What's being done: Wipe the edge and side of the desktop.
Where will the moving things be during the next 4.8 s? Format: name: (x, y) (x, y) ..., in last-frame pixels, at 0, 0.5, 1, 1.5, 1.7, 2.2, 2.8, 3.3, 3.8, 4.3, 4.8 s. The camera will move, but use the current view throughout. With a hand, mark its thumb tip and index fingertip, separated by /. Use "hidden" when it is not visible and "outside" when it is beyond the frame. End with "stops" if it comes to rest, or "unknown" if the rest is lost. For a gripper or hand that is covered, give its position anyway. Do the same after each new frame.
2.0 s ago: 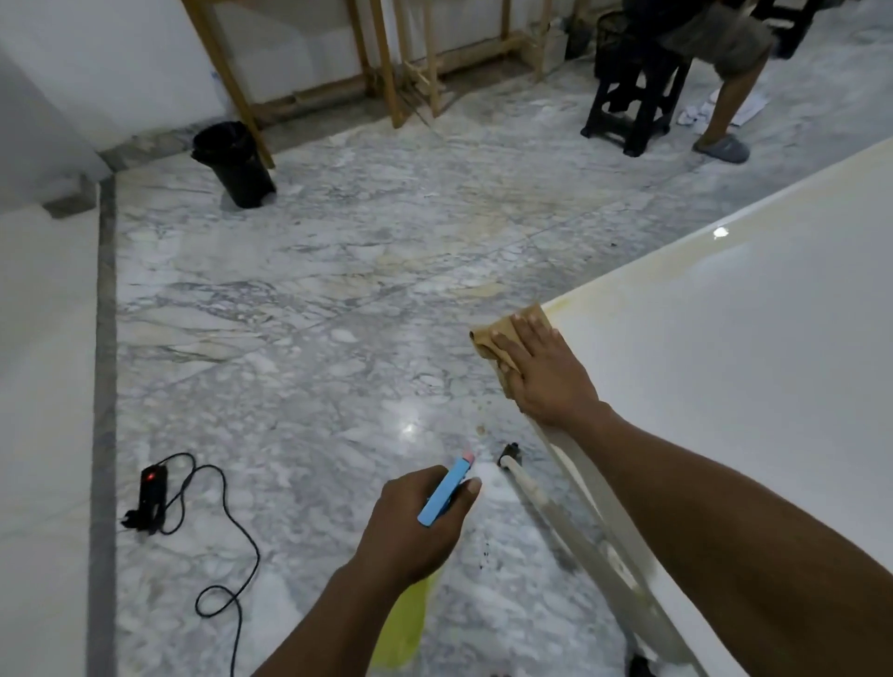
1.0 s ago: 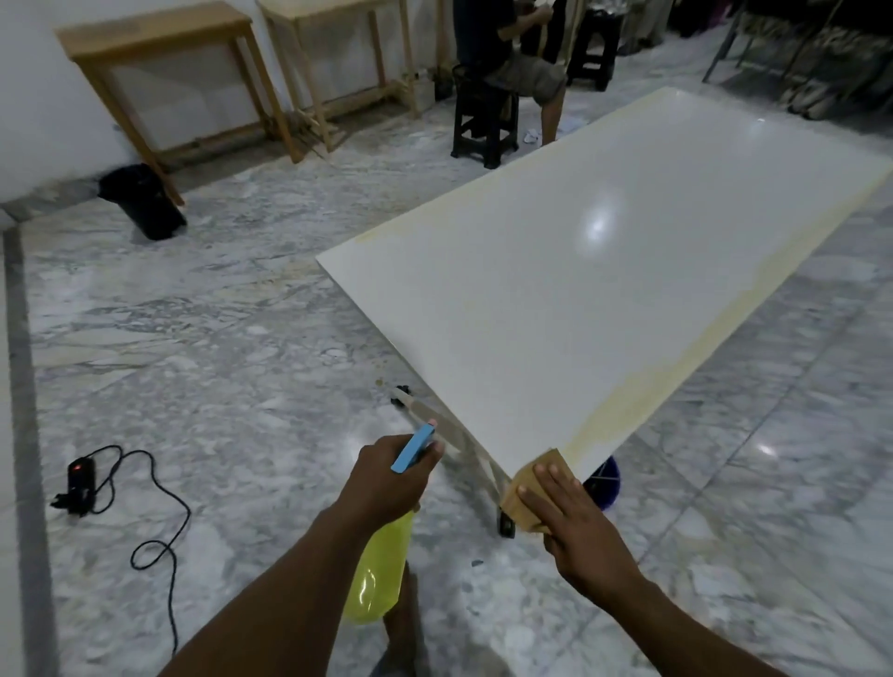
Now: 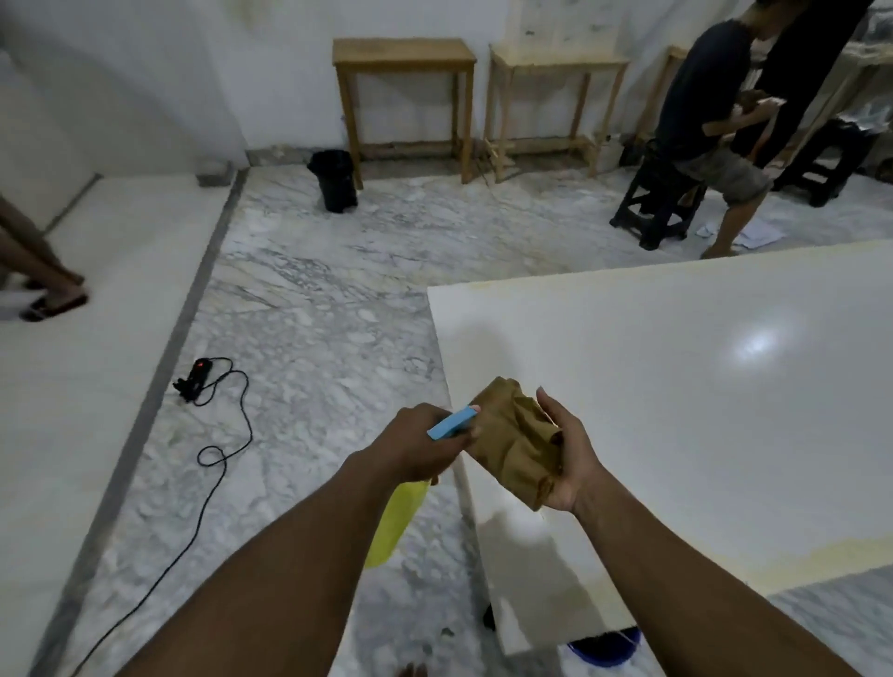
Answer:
tan cleaning cloth: (516, 441) (515, 508) outside outside (632, 592) (515, 615) (618, 596) (816, 554) outside outside outside
yellow spray bottle with blue head: (405, 496) outside outside outside outside outside outside outside outside outside outside
left hand: (478, 428)/(460, 445) (512, 549)/(494, 578) outside outside outside outside outside outside outside outside outside
right hand: (532, 392)/(492, 418) (509, 447)/(476, 495) (625, 634)/outside (690, 638)/outside (618, 588)/(599, 599) (552, 657)/(500, 630) (656, 627)/(608, 616) (856, 585)/(809, 569) outside outside outside

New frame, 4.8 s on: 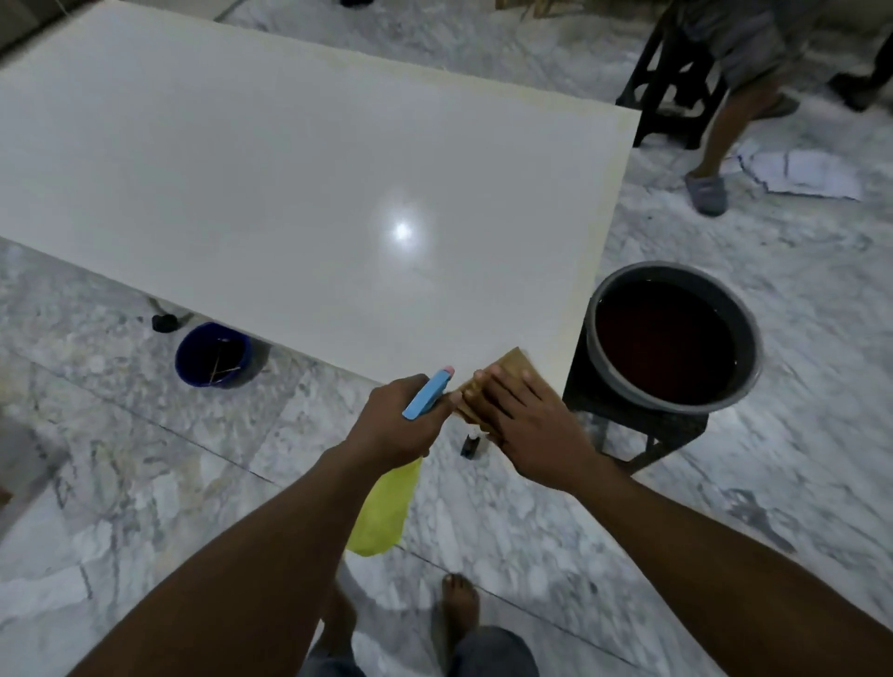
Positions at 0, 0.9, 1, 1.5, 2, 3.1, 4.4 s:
tan cleaning cloth: (494, 387) (135, 267) (33, 243) outside outside outside (278, 328)
yellow spray bottle with blue head: (392, 483) (34, 428) outside outside outside outside (199, 482)
left hand: (453, 393)/(431, 407) (84, 312)/(81, 351) outside outside outside outside (216, 375)/(215, 405)
right hand: (494, 435)/(476, 388) (170, 216)/(112, 232) (59, 194)/outside outside outside (6, 248)/outside (315, 364)/(261, 344)

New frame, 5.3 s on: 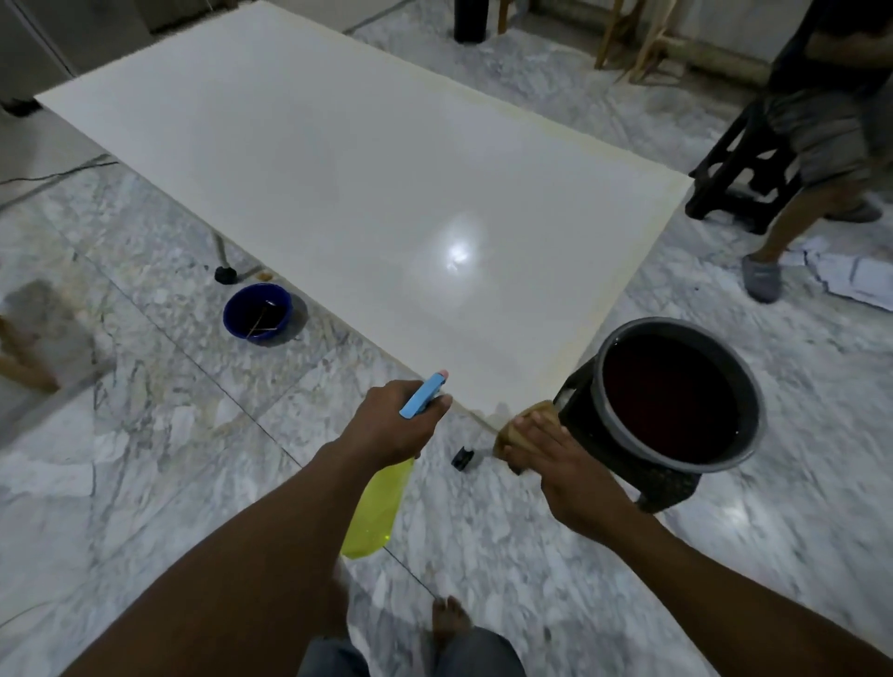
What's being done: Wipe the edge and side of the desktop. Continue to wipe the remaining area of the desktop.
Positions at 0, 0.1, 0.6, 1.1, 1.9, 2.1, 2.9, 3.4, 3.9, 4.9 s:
tan cleaning cloth: (523, 433) (540, 438) (539, 340) (492, 216) (526, 218) (579, 220) (669, 170) (643, 211) (559, 324) (560, 309)
yellow spray bottle with blue head: (384, 483) (383, 478) (362, 390) (344, 258) (386, 230) (431, 214) (560, 167) (538, 198) (429, 296) (391, 293)
left hand: (445, 394)/(433, 410) (449, 388)/(428, 410) (460, 343)/(420, 354) (449, 230)/(422, 241) (483, 198)/(463, 210) (526, 178)/(509, 192) (622, 135)/(600, 149) (608, 167)/(586, 180) (513, 260)/(496, 272) (500, 276)/(473, 281)
right hand: (554, 470)/(506, 439) (558, 457)/(534, 416) (589, 321)/(543, 311) (527, 188)/(493, 180) (555, 183)/(537, 192) (607, 185)/(592, 194) (647, 177)/(668, 168) (621, 217)/(645, 205) (534, 331)/(567, 313) (609, 318)/(575, 284)

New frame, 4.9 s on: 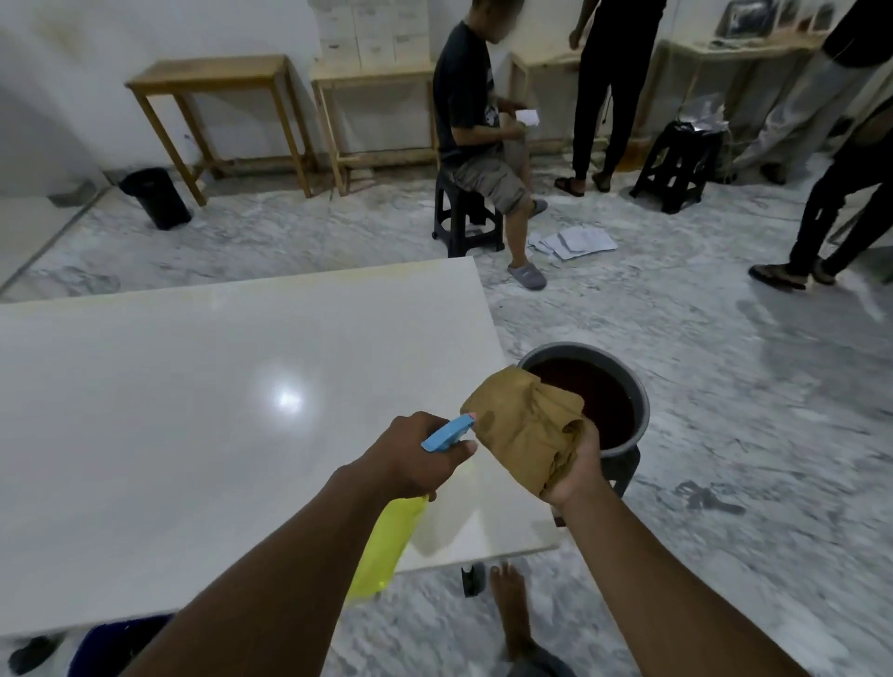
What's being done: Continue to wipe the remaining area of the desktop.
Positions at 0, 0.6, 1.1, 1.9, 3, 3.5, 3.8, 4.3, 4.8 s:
tan cleaning cloth: (527, 426) (497, 280) (462, 258) (479, 313) (587, 576) (557, 376) (564, 317) (597, 308) (688, 322)
yellow spray bottle with blue head: (392, 525) (438, 332) (429, 298) (421, 353) (424, 614) (427, 480) (485, 403) (521, 402) (611, 410)
left hand: (472, 437)/(446, 455) (475, 279)/(459, 296) (455, 253)/(446, 269) (455, 297)/(444, 311) (488, 506)/(458, 535) (482, 386)/(464, 400) (517, 326)/(502, 342) (552, 317)/(538, 332) (648, 319)/(629, 338)
right hand: (559, 407)/(527, 404) (492, 253)/(484, 276) (457, 265)/(463, 253) (479, 324)/(479, 308) (566, 529)/(556, 537) (579, 351)/(545, 349) (580, 293)/(564, 295) (601, 271)/(580, 284) (698, 281)/(673, 297)

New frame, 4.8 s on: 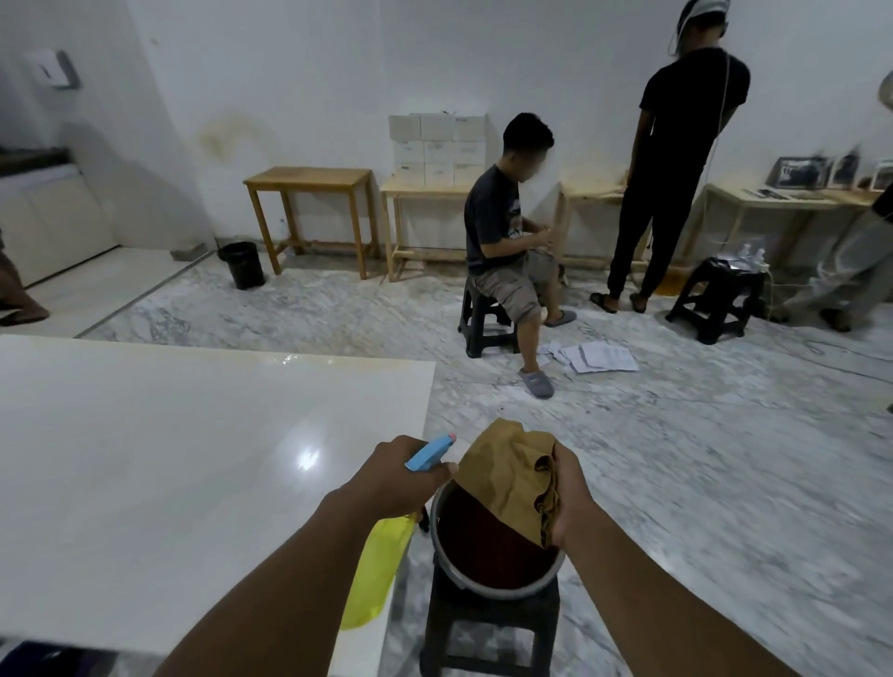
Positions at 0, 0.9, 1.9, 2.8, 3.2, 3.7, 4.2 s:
tan cleaning cloth: (509, 476) (623, 347) (516, 243) (340, 241) (267, 231) (151, 255) (58, 290)
yellow spray bottle with blue head: (382, 547) (548, 426) (490, 305) (349, 284) (285, 271) (171, 277) (79, 299)
left hand: (453, 465)/(425, 481) (576, 360)/(553, 376) (487, 269)/(481, 280) (335, 253)/(329, 267) (268, 248)/(267, 258) (155, 258)/(156, 264) (54, 279)/(55, 293)
right hand: (528, 438)/(498, 449) (618, 319)/(619, 324) (512, 223)/(499, 235) (328, 230)/(323, 233) (254, 223)/(249, 224) (136, 246)/(132, 254) (43, 282)/(42, 289)

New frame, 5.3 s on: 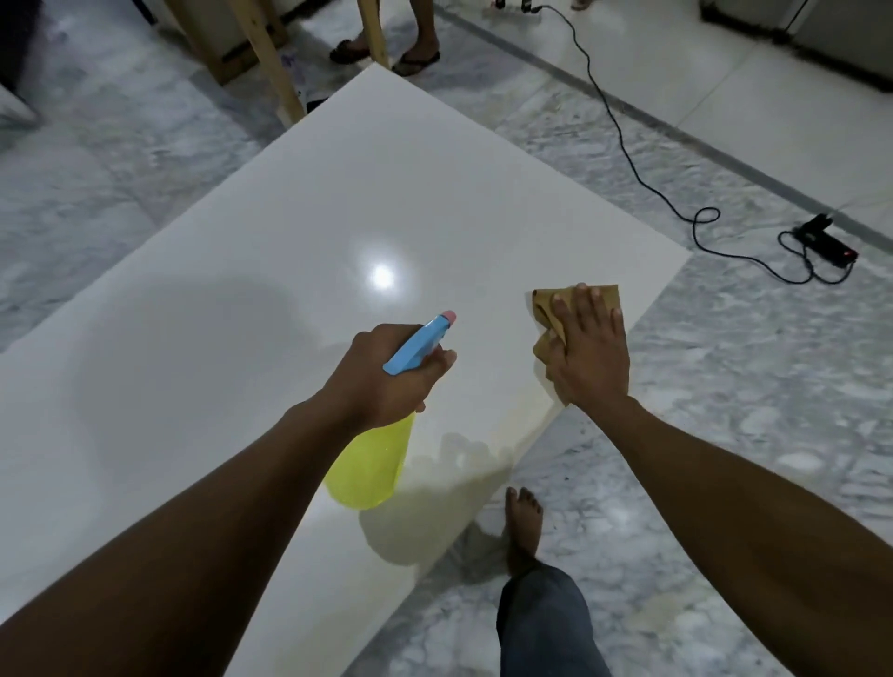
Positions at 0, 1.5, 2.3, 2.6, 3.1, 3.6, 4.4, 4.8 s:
tan cleaning cloth: (567, 313) outside outside outside (515, 403) (621, 251) (510, 355) (334, 579)
yellow spray bottle with blue head: (380, 437) outside outside outside (351, 536) (397, 461) (243, 601) outside
left hand: (447, 349)/(429, 369) outside outside outside (450, 452)/(421, 473) (483, 375)/(454, 391) (321, 492)/(311, 504) outside
right hand: (557, 337)/(559, 305) outside outside outside (553, 369)/(509, 368) (620, 249)/(619, 247) (492, 384)/(508, 346) (314, 616)/(334, 564)

